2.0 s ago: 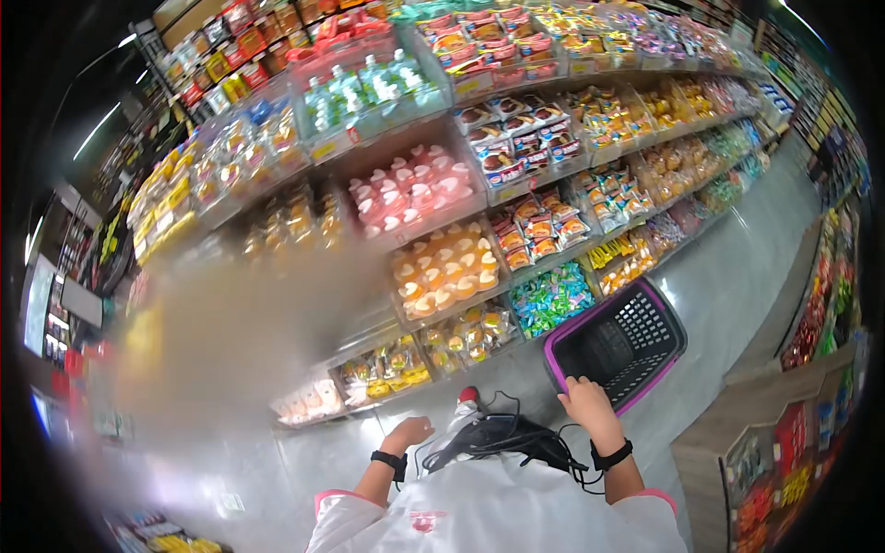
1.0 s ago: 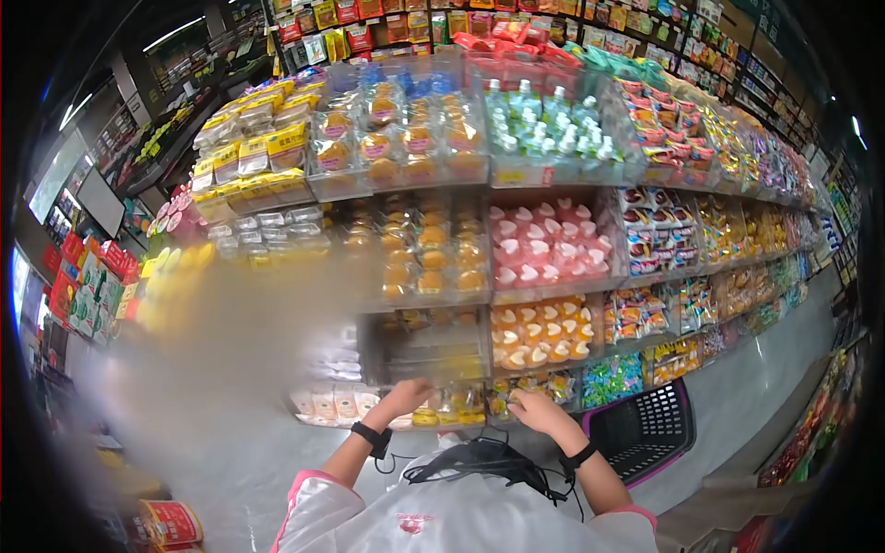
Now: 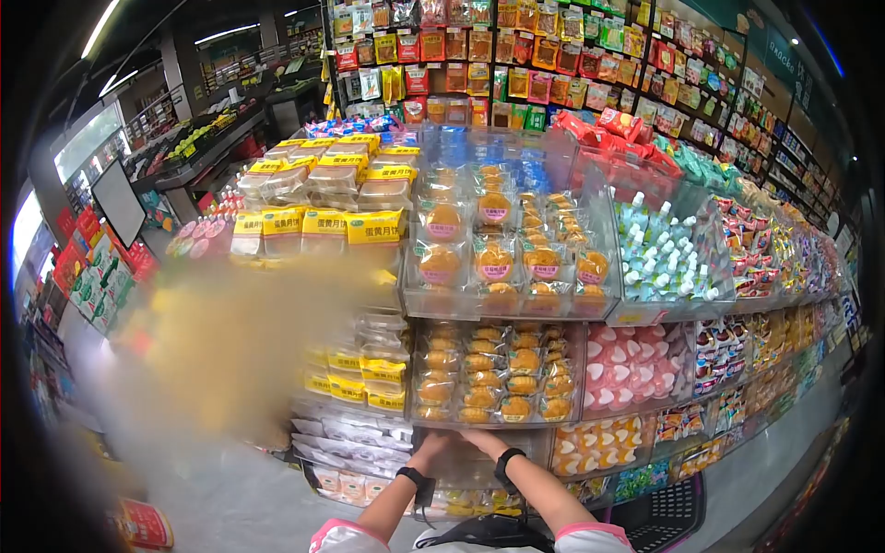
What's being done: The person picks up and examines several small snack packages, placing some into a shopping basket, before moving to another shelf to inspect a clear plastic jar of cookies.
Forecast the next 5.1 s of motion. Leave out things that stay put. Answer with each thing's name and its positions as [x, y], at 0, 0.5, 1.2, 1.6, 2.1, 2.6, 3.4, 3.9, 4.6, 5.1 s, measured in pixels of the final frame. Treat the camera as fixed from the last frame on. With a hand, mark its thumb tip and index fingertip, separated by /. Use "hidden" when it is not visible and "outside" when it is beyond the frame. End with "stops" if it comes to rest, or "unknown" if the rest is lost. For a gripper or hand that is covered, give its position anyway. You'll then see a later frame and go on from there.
small wrapped mooncake: hidden hidden hidden [473, 448] [585, 490] [700, 515] [718, 547] outside [703, 536] [647, 524]
small wrapped mooncake: hidden hidden hidden hidden [495, 490] [555, 551] outside outside outside outside
left hand: [454, 436]/[447, 424] [451, 428]/[449, 422] [459, 434]/[452, 426] [463, 449]/[450, 441] [493, 494]/[489, 490] [551, 552]/[547, 545] outside outside outside outside
right hand: [455, 424]/[449, 431] [447, 422]/[445, 416] [452, 432]/[450, 427] [480, 452]/[486, 443] [588, 497]/[596, 473] [703, 517]/[712, 505] [729, 547]/[726, 541] outside/[721, 550] [714, 532]/[712, 530] [658, 513]/[656, 515]

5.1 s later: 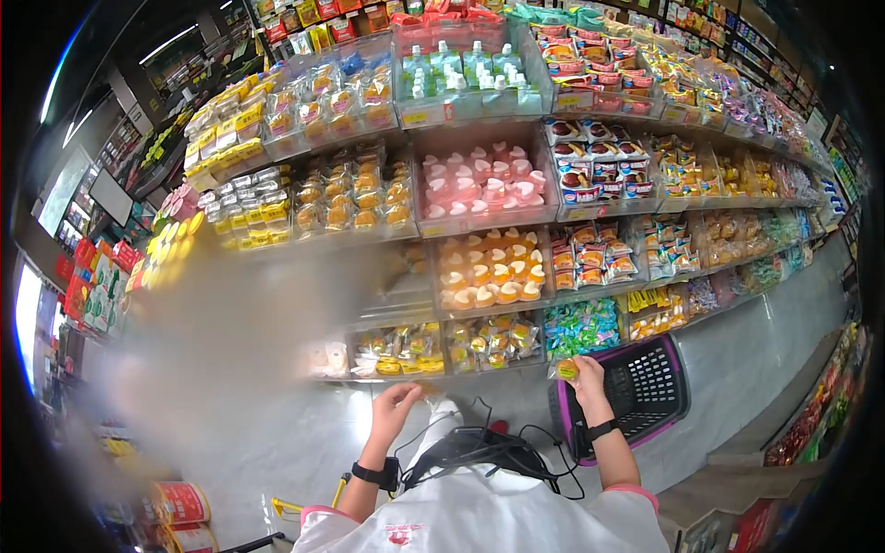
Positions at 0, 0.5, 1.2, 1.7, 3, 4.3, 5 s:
small wrapped mooncake: [566, 369] [533, 358] [522, 352] hidden hidden hidden hidden
small wrapped mooncake: [423, 391] [397, 382] [389, 363] [407, 356] [456, 371] [539, 353] [520, 335]
left hand: [418, 392]/[417, 389] [389, 383]/[388, 381] [385, 363]/[382, 360] [404, 360]/[401, 355] [439, 376]/[437, 384] [431, 376]/[432, 373] [418, 385]/[415, 380]
right hand: [577, 356]/[575, 359] [537, 347]/[538, 350] [527, 351]/[528, 347] [517, 353]/[518, 350] [474, 380]/[459, 365] [552, 353]/[554, 345] [512, 358]/[512, 339]

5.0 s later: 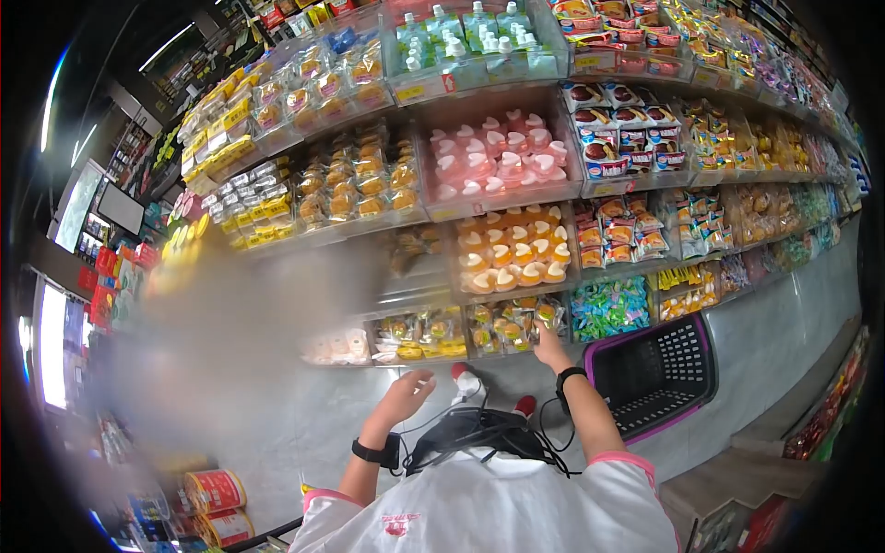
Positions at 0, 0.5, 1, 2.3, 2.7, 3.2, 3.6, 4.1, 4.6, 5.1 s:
small wrapped mooncake: hidden hidden hidden [390, 264] [386, 259] [459, 268] [494, 296] [536, 296] [571, 325] [531, 355]
small wrapped mooncake: hidden hidden hidden hidden hidden [364, 304] [357, 367] [337, 395] [318, 413] [311, 438]
left hand: [433, 384]/[430, 376] [424, 363]/[423, 356] [387, 285]/[387, 279] [386, 270]/[386, 261] [371, 269]/[365, 273] [351, 299]/[361, 293] [336, 367]/[350, 352] [320, 388]/[330, 374] [297, 411]/[307, 398] [297, 437]/[307, 422]
right hand: [536, 343]/[536, 323] [587, 406]/[589, 404] [537, 370]/[542, 372] [394, 271]/[393, 268] [391, 260]/[389, 259] [472, 268]/[467, 270] [509, 299]/[503, 300] [548, 300]/[542, 297] [580, 332]/[576, 324] [537, 357]/[539, 350]

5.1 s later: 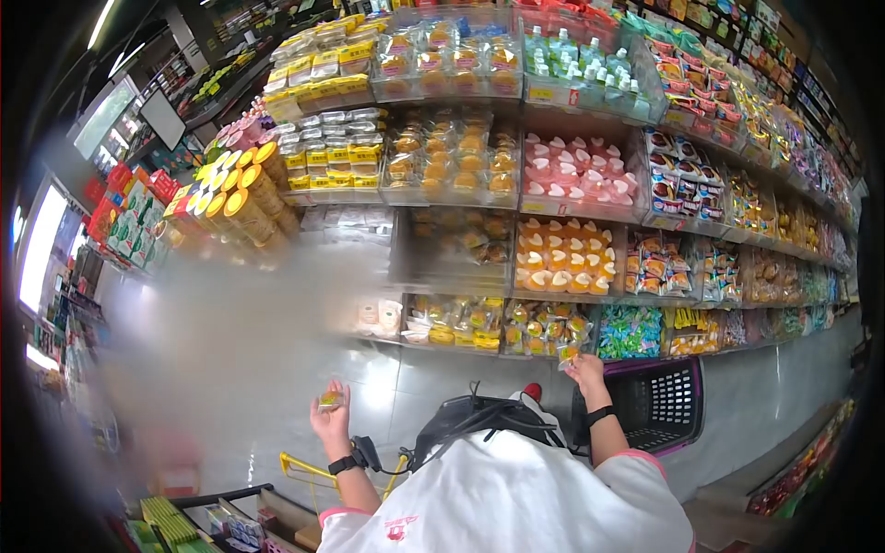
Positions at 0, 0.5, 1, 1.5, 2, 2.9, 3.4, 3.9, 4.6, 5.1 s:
small wrapped mooncake: [568, 355] [539, 368] [556, 333] hidden hidden hidden hidden hidden hidden hidden
small wrapped mooncake: [329, 401] [322, 430] [329, 439] [352, 402] [415, 382] [567, 348] [581, 320] hidden hidden hidden
left hand: [315, 397]/[327, 383] [308, 428]/[319, 417] [313, 441]/[321, 430] [339, 398]/[347, 394] [405, 374]/[409, 374] [375, 398]/[382, 392] [380, 398]/[384, 390] [381, 411]/[383, 402] [429, 360]/[429, 351] [438, 260]/[445, 261]
right hand: [574, 358]/[575, 352] [544, 366]/[547, 362] [552, 339]/[556, 332] [512, 359]/[514, 358] [429, 395]/[426, 377] [570, 343]/[566, 351] [591, 334]/[586, 338] [557, 421]/[556, 423] [555, 332]/[552, 334] [488, 264]/[486, 260]

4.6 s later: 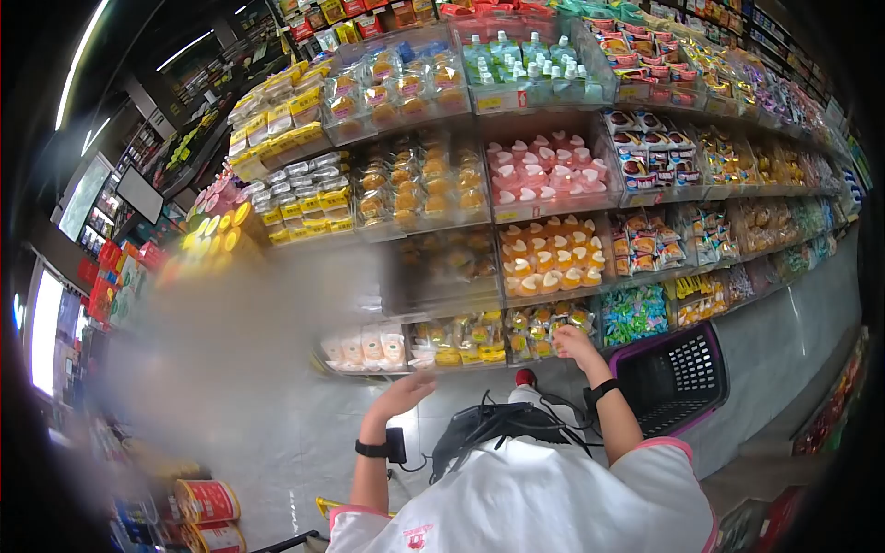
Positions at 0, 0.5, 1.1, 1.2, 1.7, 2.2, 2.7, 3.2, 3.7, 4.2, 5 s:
small wrapped mooncake: hidden hidden [456, 260] [456, 260] [456, 263] [442, 264] [419, 289] [408, 317] [439, 354] [552, 285] [683, 231]
small wrapped mooncake: hidden hidden hidden hidden hidden hidden hidden hidden [414, 359] [397, 379] [447, 349]
left hand: [433, 386]/[433, 377] [425, 287]/[432, 287] [453, 280]/[467, 286] [455, 277]/[467, 282] [458, 282]/[464, 281] [434, 268]/[445, 267] [393, 299]/[415, 299] [367, 340]/[371, 319] [417, 373]/[420, 362] [393, 381]/[399, 380] [442, 354]/[449, 352]
right hand: [555, 333]/[553, 335] [474, 281]/[472, 278] [459, 264]/[458, 256] [459, 264]/[459, 256] [461, 264]/[455, 258] [451, 279]/[449, 264] [449, 304]/[440, 283] [437, 329]/[442, 326] [441, 366]/[445, 361] [574, 281]/[577, 278] [695, 236]/[688, 229]

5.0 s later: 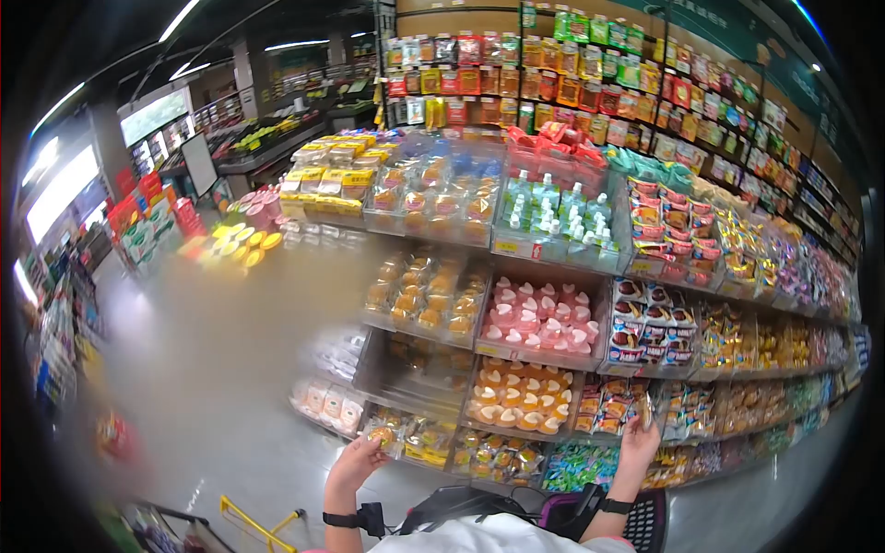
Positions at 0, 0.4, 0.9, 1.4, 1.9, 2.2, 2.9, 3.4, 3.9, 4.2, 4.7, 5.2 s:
small wrapped mooncake: [644, 411] [643, 412] [648, 435] [612, 459] [592, 478] [602, 483] [549, 466] hidden hidden hidden hidden hidden
small wrapped mooncake: [380, 438] [396, 471] [402, 465] [435, 467] [455, 465] [458, 463] [466, 462] [455, 461] [463, 459] [490, 449] hidden hidden
left hand: [374, 440]/[382, 441] [390, 471]/[394, 467] [406, 468]/[403, 461] [443, 469]/[438, 460] [456, 462]/[452, 456] [461, 459]/[438, 457] [465, 460]/[460, 456] [458, 458]/[455, 455] [455, 452]/[458, 455] [483, 444]/[482, 449] [434, 465]/[439, 464] [399, 454]/[404, 453]
right hand: [655, 418]/[650, 410] [651, 402]/[640, 398] [656, 426]/[647, 421] [618, 443]/[603, 450] [603, 465]/[593, 468] [614, 473]/[606, 472] [562, 461]/[554, 461] [575, 502]/[572, 505] outside outside/[578, 551] [581, 540]/[581, 538] [552, 472]/[550, 476]

